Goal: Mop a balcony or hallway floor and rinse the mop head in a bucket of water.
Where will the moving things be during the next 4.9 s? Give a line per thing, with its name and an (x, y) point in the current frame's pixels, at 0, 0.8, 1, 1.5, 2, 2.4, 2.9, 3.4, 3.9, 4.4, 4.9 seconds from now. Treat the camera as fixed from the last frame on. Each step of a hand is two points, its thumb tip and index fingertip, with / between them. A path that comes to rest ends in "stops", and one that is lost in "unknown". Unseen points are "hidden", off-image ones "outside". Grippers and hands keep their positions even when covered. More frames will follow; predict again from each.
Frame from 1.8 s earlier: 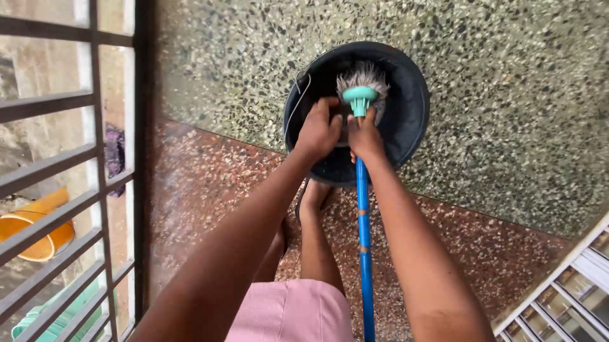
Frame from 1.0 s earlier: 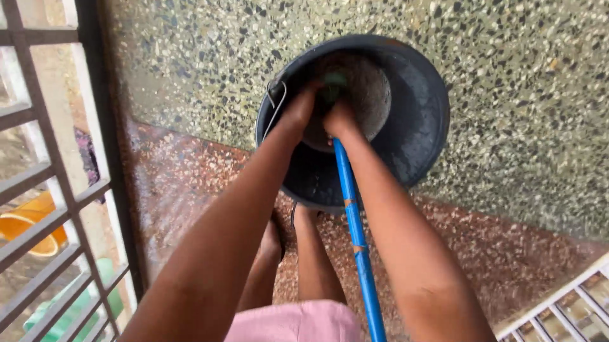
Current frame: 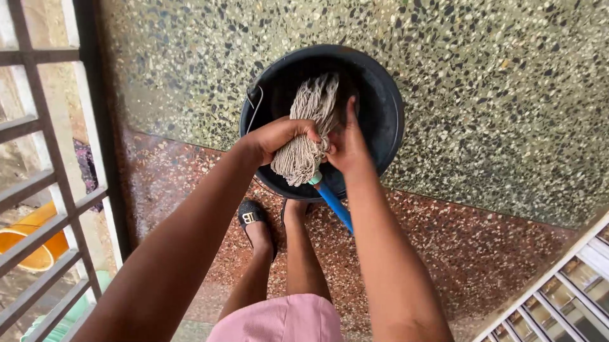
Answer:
string mop with blue handle: (341, 213) (340, 238) (343, 243) (319, 244) (329, 242) (320, 246) (316, 247) (313, 255) (308, 292) outside outside
black bucket with wire handle: (322, 122) (322, 122) (322, 122) (322, 122) (322, 122) (322, 122) (322, 122) (322, 122) (327, 113) (285, 181) (238, 255)
left hand: (318, 135)/(325, 141) (341, 138)/(319, 140) (344, 135)/(310, 126) (328, 116)/(336, 125) (302, 121)/(336, 129) (352, 137)/(320, 129) (330, 112)/(304, 106) (320, 128)/(292, 111) (271, 157)/(249, 141) (250, 235)/(238, 223) (221, 302)/(215, 293)
right hand: (357, 100)/(328, 107) (311, 99)/(320, 99) (316, 97)/(333, 91) (333, 71)/(337, 84) (354, 85)/(320, 83) (311, 95)/(322, 97) (313, 85)/(318, 87) (295, 100)/(323, 86) (339, 189)/(334, 175) (358, 298)/(355, 287) outside

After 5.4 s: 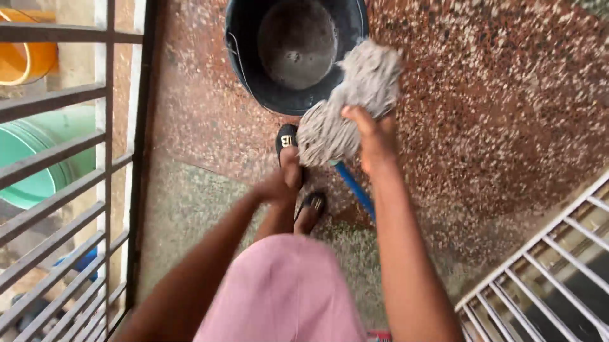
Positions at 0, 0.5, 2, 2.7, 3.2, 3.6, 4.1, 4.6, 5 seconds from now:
string mop with blue handle: (362, 196) (308, 240) (240, 215) (179, 184) (285, 227) (200, 187) (294, 254) (306, 213) (320, 272)
left hand: (293, 162)/(282, 145) (276, 203)/(279, 207) (264, 241)/(259, 233) (206, 192)/(202, 192) (304, 258)/(285, 236) (234, 208)/(212, 197) (314, 298)/(295, 275) (312, 245)/(302, 227) (329, 296)/(312, 283)
right hand: (346, 115)/(350, 105) (335, 277)/(342, 259) (259, 279)/(256, 270) (178, 258)/(186, 233) (268, 321)/(282, 307) (219, 269)/(227, 246) outside/(306, 332) (299, 302)/(318, 280) outside

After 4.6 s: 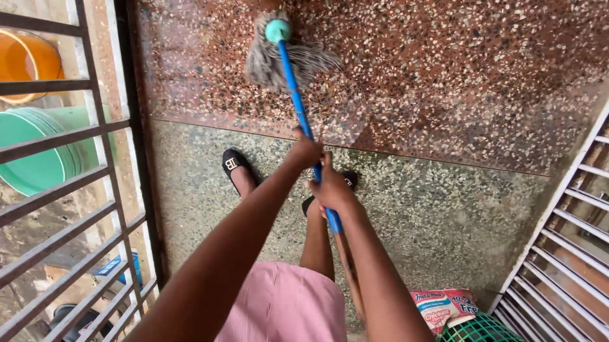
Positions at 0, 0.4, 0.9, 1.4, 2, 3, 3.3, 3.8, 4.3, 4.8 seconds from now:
string mop with blue handle: (295, 93) (332, 168) (391, 95) (388, 164) (418, 75) (477, 121) (471, 215) (558, 156) (541, 185) outside
left hand: (319, 151)/(304, 135) (356, 211)/(334, 203) (398, 155)/(371, 137) (398, 233)/(383, 218) (417, 146)/(387, 133) (451, 211)/(447, 198) (488, 296)/(478, 278) (538, 222)/(515, 201) (536, 253)/(514, 240) (603, 204)/(570, 184)
right hand: (307, 185)/(324, 157) (376, 254)/(374, 237) (404, 184)/(411, 172) (428, 271)/(420, 257) (432, 175)/(435, 160) (501, 225)/(498, 210) (511, 325)/(509, 311) (559, 245)/(565, 230) (589, 281)/(590, 268) outside

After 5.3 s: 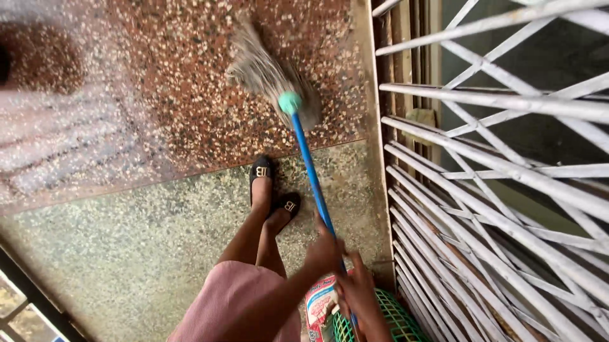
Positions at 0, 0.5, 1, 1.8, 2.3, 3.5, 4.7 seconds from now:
string mop with blue handle: (308, 161) (352, 75) (349, 62) (336, 129) (370, 190) (309, 229) (238, 244)
left hand: (341, 252)/(328, 231) (370, 153)/(352, 132) (369, 155)/(361, 139) (364, 195)/(357, 185) (394, 275)/(389, 272) (347, 275)/(324, 264) (288, 270)/(283, 263)
right hand: (333, 266)/(342, 248) (352, 170)/(368, 158) (361, 158)/(368, 147) (368, 216)/(367, 206) (393, 294)/(395, 288) (338, 323)/(339, 315) (268, 319)/(274, 303)

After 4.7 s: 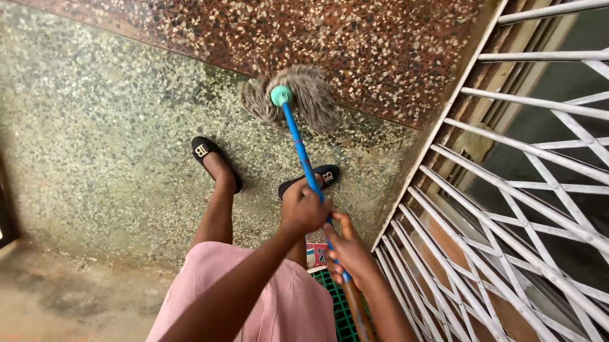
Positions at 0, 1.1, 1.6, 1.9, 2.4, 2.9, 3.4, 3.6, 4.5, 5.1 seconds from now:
string mop with blue handle: (301, 149) (179, 96) (216, 111) (141, 106) (125, 81) (84, 23) outside (57, 49) outside outside
left hand: (328, 201)/(320, 193) (229, 145)/(212, 145) (267, 177)/(254, 168) (205, 154)/(192, 154) (213, 129)/(195, 132) (152, 96)/(148, 101) (85, 114)/(84, 111) (116, 116)/(116, 119) (51, 76)/(52, 89) outside
right hand: (323, 226)/(326, 217) (193, 169)/(203, 165) (216, 192)/(231, 189) (134, 178)/(153, 173) (141, 142)/(159, 137) (70, 111)/(99, 108) outside (37, 128)/(70, 122) outside outside

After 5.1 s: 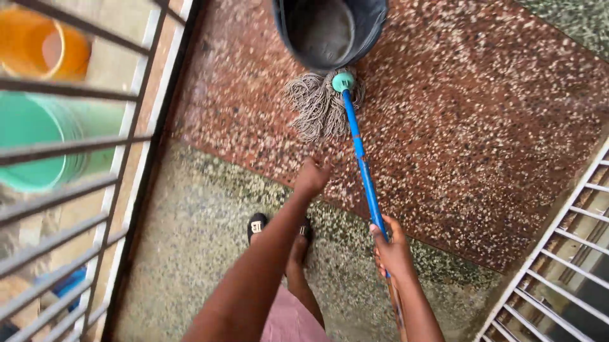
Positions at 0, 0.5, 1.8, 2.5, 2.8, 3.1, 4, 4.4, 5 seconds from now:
string mop with blue handle: (359, 144) (351, 142) (341, 341) (310, 307) (317, 265) (313, 326) (251, 300) (180, 234) (278, 308)
black bucket with wire handle: (328, 27) (312, 52) (252, 201) (242, 209) stops
left hand: (332, 164)/(319, 163) (302, 53)/(301, 59) (234, 226)/(233, 223) outside (319, 320)/(306, 301) outside (280, 336)/(270, 330) (216, 261)/(207, 257) outside
right hand: (370, 227)/(377, 218) (347, 200)/(350, 210) outside outside outside/(312, 341) outside outside (195, 314)/(202, 299) outside

